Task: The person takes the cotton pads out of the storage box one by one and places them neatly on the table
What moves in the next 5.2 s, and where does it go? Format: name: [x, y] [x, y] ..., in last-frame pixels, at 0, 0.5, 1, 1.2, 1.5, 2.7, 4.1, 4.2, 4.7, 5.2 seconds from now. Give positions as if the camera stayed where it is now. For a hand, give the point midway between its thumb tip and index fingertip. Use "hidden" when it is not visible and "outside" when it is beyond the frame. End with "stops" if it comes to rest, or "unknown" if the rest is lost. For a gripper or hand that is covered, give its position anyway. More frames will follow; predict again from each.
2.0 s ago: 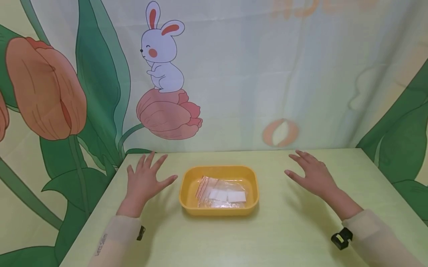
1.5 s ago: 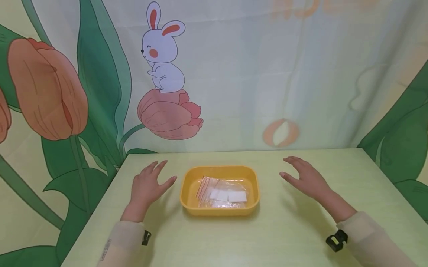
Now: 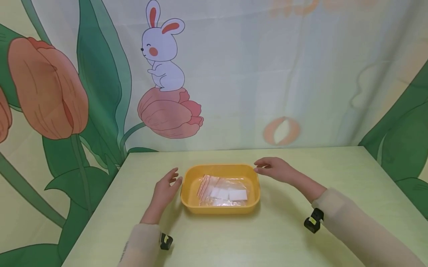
right hand: [246, 163] [239, 164] [233, 165] [231, 166] [229, 168] [227, 175] [224, 175] [224, 175] [222, 172] [222, 168]

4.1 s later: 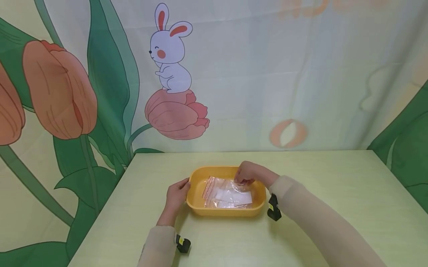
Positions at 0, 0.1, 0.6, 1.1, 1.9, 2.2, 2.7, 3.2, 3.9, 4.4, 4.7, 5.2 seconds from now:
cotton pad in clear zip bag: [238, 195] [238, 195] [237, 195] [236, 189] [239, 180] [242, 177] [252, 169] [265, 164] [276, 167] [277, 177] [278, 182] [281, 189]
right hand: [229, 177] [229, 177] [228, 174] [227, 170] [231, 160] [234, 157] [246, 151] [258, 146] [269, 150] [268, 160] [269, 164] [275, 171]

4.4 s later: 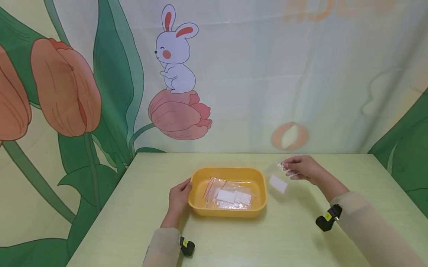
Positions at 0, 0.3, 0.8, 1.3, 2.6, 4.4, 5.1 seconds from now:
cotton pad in clear zip bag: [279, 179] [279, 183] [282, 191] [285, 194] [281, 197] stops
right hand: [270, 162] [270, 166] [277, 173] [282, 179] [282, 188] [279, 173] [264, 162]

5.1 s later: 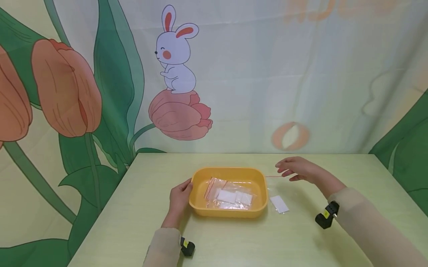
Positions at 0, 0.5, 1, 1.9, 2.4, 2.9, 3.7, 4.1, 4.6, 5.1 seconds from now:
right hand: [265, 163] [253, 161] [247, 161] [235, 170] [232, 175] [230, 179] [231, 180] [231, 179] [231, 176] [230, 173]

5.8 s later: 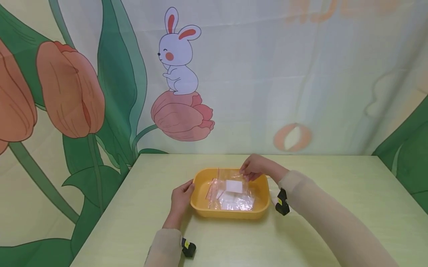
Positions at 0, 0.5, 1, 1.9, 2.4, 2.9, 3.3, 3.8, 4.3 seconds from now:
cotton pad in clear zip bag: [233, 186] [237, 184] [240, 181] [245, 170] [253, 164] [264, 164] [275, 165] [288, 171] [297, 177]
right hand: [233, 170] [236, 169] [238, 166] [244, 158] [252, 153] [264, 153] [273, 156] [283, 162] [291, 169]

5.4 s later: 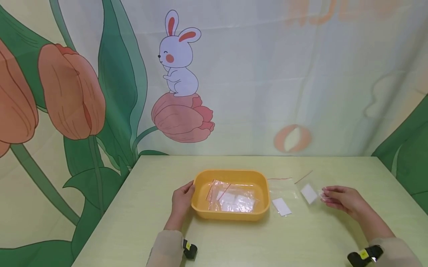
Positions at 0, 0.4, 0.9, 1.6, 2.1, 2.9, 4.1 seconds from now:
right hand: [306, 185] [309, 191] [308, 194] [310, 197] [310, 198] [312, 195] [303, 170]

